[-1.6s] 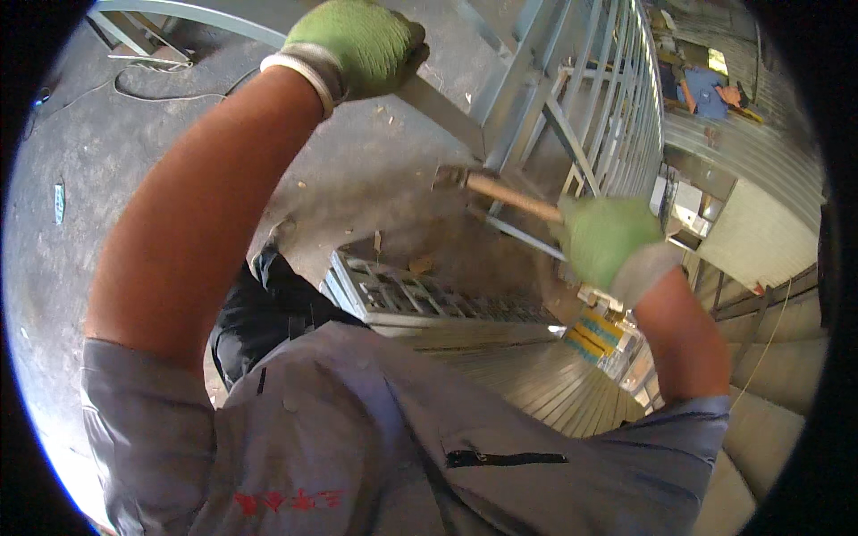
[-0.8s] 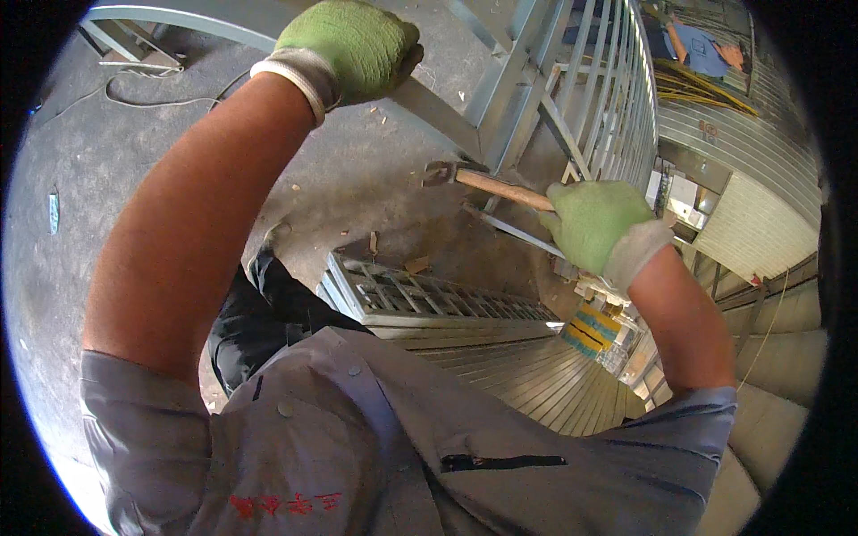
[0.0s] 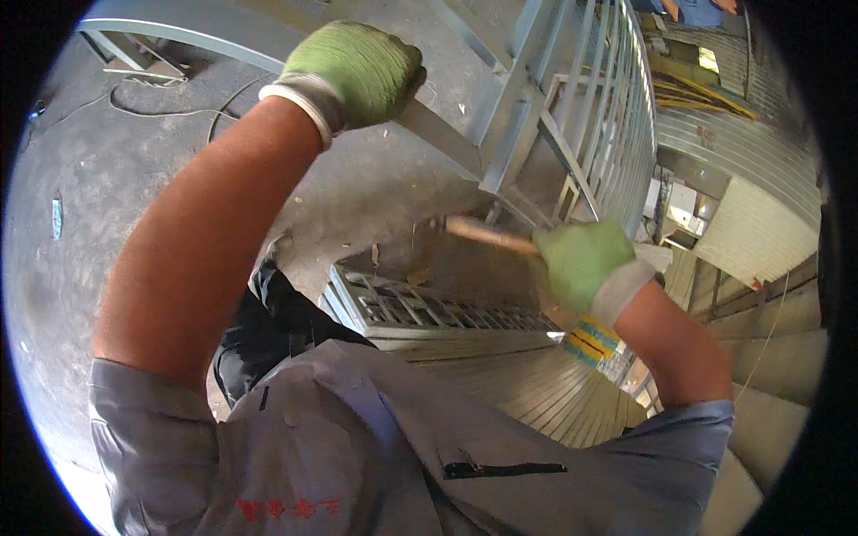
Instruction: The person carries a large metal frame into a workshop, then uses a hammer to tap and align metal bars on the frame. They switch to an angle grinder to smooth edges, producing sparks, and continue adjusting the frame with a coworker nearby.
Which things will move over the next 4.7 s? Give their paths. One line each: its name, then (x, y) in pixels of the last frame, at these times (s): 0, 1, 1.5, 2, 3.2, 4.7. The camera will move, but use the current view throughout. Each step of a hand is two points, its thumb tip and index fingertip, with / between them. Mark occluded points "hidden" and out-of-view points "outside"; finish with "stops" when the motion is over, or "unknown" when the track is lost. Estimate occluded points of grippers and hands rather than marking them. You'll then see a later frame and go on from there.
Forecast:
wooden-handled hammer: (480, 233) (558, 292) (525, 331) (520, 355) (560, 344) (593, 307)
left hand: (412, 70)/(388, 65) (526, 87)/(509, 77) (620, 134)/(613, 107) (620, 297)/(623, 296) (608, 303)/(609, 303) (617, 284)/(618, 282)
right hand: (549, 249)/(554, 243) (579, 331)/(575, 322) (526, 356)/(510, 368) (516, 368)/(507, 374) (563, 347)/(555, 351) (594, 312)/(590, 311)

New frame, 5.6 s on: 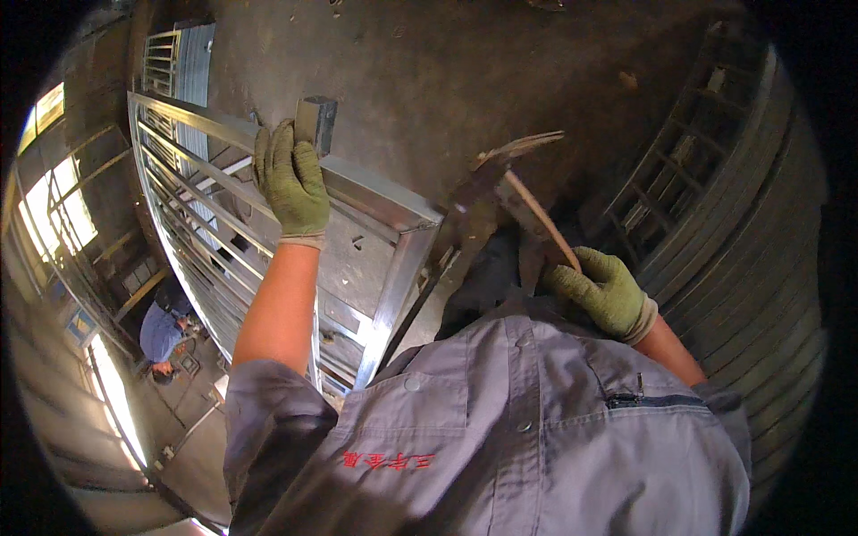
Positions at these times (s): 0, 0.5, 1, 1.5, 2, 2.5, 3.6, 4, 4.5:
wooden-handled hammer: (526, 204) (501, 230) (471, 249) (476, 244) (553, 276) (276, 414) (375, 494) (376, 493) (360, 492)
left hand: (305, 144)/(292, 123) (304, 149)/(288, 135) (283, 141)/(270, 129) (278, 146)/(265, 134) (324, 348)/(288, 329) (373, 428)/(354, 416) (525, 441)/(533, 430) (436, 478)/(438, 473) (448, 470)/(456, 463)
right hand: (556, 276)/(547, 273) (507, 300)/(500, 295) (463, 317)/(453, 316) (471, 309)/(458, 310) (549, 339)/(531, 341) (328, 445)/(351, 433) (377, 501)/(383, 492) (377, 496)/(383, 490) (357, 492)/(361, 488)

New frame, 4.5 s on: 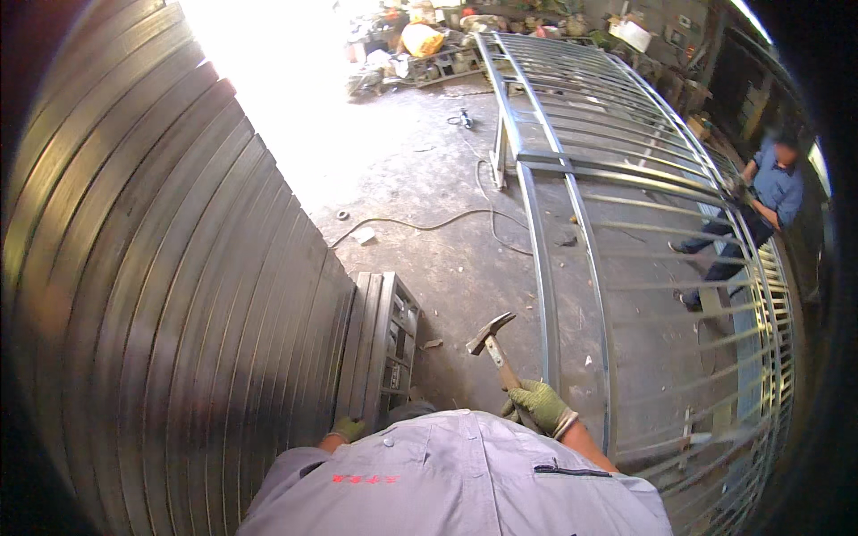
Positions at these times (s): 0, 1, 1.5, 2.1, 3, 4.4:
wooden-handled hammer: (499, 359) (439, 135) (443, 96) (428, 62) hidden (545, 107)
left hand: (365, 422)/(360, 420) (390, 160)/(389, 163) (363, 169)/(360, 181) (346, 79)/(345, 83) (380, 73)/(377, 78) (448, 91)/(449, 92)
right hand: (510, 391)/(503, 397) (447, 139)/(445, 148) (441, 96)/(437, 102) (427, 63)/(423, 65) (447, 42)/(452, 43) (468, 45)/(476, 40)

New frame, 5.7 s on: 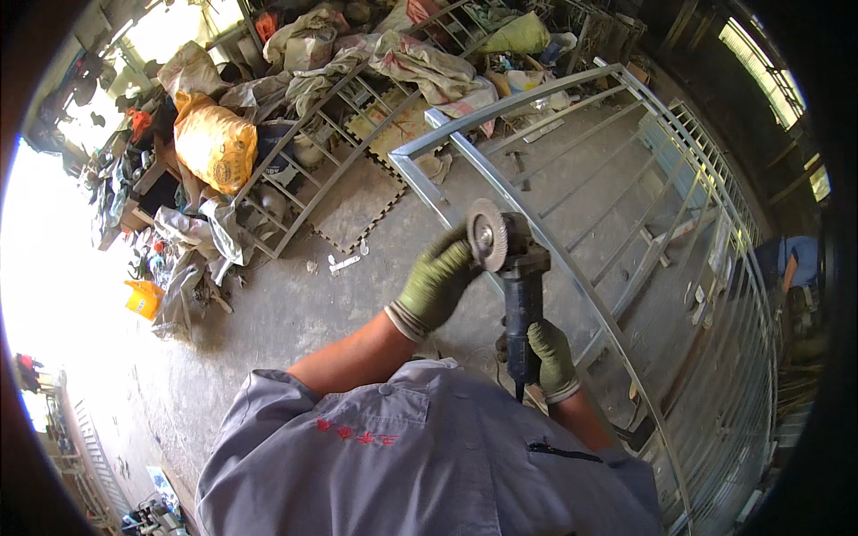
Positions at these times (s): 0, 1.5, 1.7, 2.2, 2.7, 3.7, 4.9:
corded angle grinder: (520, 288) (484, 156) (477, 162) (488, 155) (470, 166) (453, 193) (446, 191)
left hand: (463, 249)/(480, 225) (433, 93)/(452, 111) (453, 94)/(457, 110) (458, 92)/(462, 100) (446, 103)/(451, 112) (425, 123)/(431, 133) (412, 117)/(419, 125)
right hand: (531, 326)/(510, 322) (438, 117)/(446, 117) (434, 123)/(445, 124) (446, 120)/(464, 120) (433, 124)/(447, 119) (412, 151)/(429, 144) (401, 147)/(421, 140)

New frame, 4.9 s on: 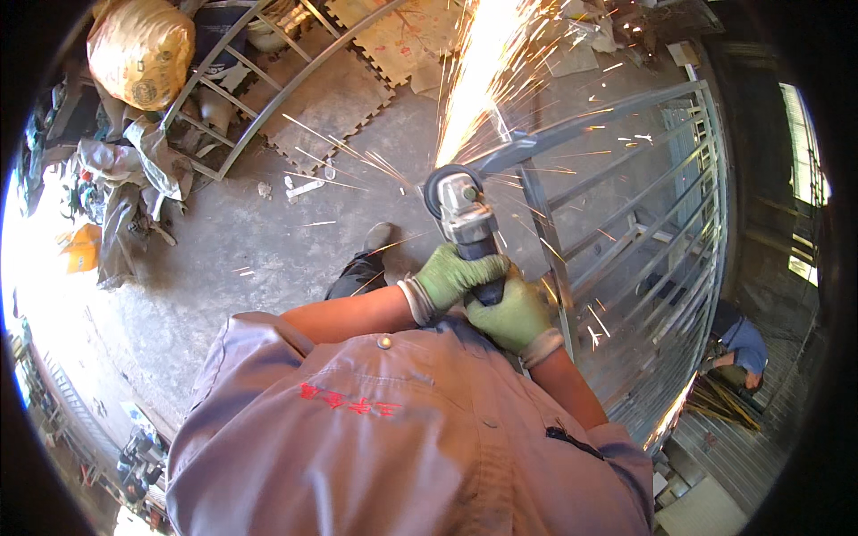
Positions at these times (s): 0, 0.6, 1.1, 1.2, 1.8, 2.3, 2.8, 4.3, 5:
corded angle grinder: (475, 241) (464, 237) (483, 245) (474, 242) (486, 242) (459, 218) (452, 198) (536, 491) (510, 535)
left hand: (505, 264)/(506, 263) (502, 258)/(502, 256) (505, 271)/(505, 268) (503, 265)/(503, 262) (513, 272)/(511, 270) (490, 234)/(497, 233) (483, 203)/(489, 205) (501, 501)/(508, 488) (509, 451)/(508, 448)
right hand: (466, 297)/(492, 260) (465, 296)/(484, 257) (465, 299)/(493, 261) (461, 298)/(487, 253) (469, 300)/(493, 254) (465, 276)/(489, 236) (458, 259)/(482, 233) (523, 495)/(523, 486) (510, 533)/(507, 528)

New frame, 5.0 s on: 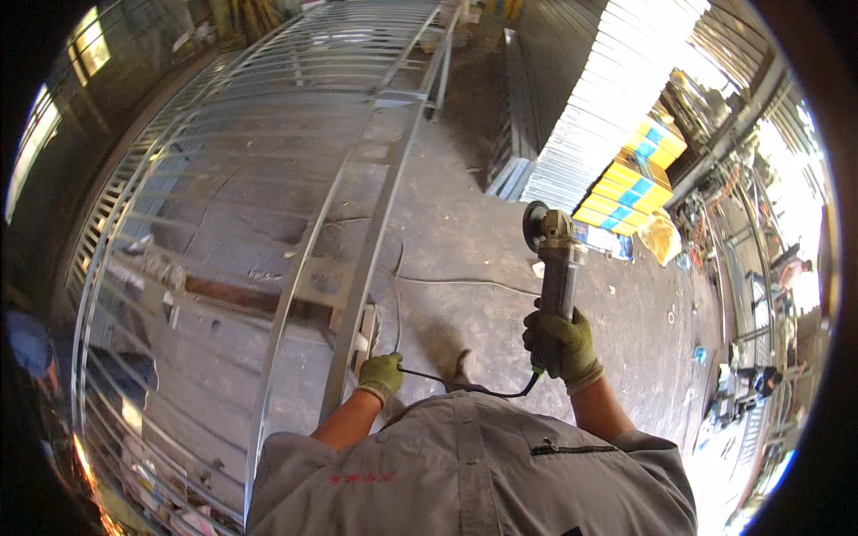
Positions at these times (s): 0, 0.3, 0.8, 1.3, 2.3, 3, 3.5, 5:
corded angle grinder: (558, 279) (576, 194) (538, 96) (497, 47) (411, 25) (388, 46) (384, 46) (408, 43)
left hand: (399, 366)/(399, 358) (434, 280)/(434, 274) (472, 139)/(471, 135) (467, 66)/(465, 67) (417, 19)/(415, 26) (389, 32)/(388, 40) (386, 34)/(385, 43) (410, 29)/(408, 36)
right hand: (546, 317)/(540, 302) (574, 218)/(564, 217) (542, 108)/(536, 112) (502, 53)/(497, 59) (426, 25)/(419, 29) (406, 42)/(394, 46) (402, 41)/(391, 45) (422, 38)/(414, 42)

